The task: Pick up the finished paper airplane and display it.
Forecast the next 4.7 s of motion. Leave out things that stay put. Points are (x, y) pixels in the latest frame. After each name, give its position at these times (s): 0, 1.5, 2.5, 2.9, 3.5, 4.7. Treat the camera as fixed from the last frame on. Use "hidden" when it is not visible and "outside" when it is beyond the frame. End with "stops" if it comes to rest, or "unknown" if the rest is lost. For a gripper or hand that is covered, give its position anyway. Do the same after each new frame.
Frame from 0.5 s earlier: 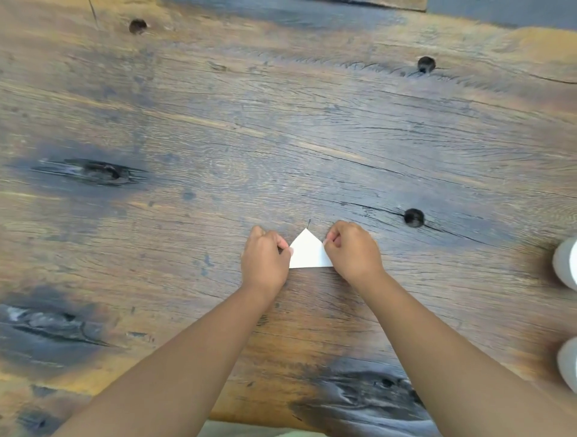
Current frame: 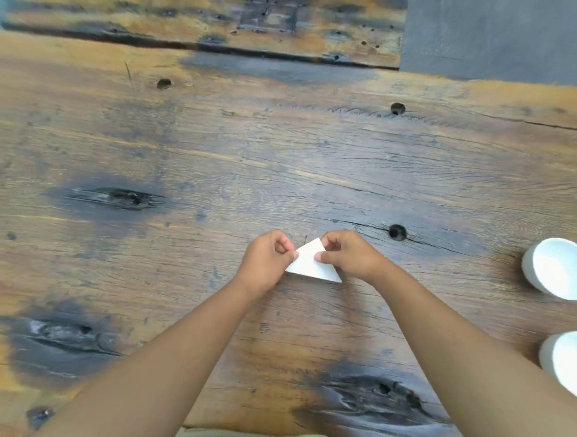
white folded paper triangle: (315, 262) hidden outside outside (466, 299) (459, 296)

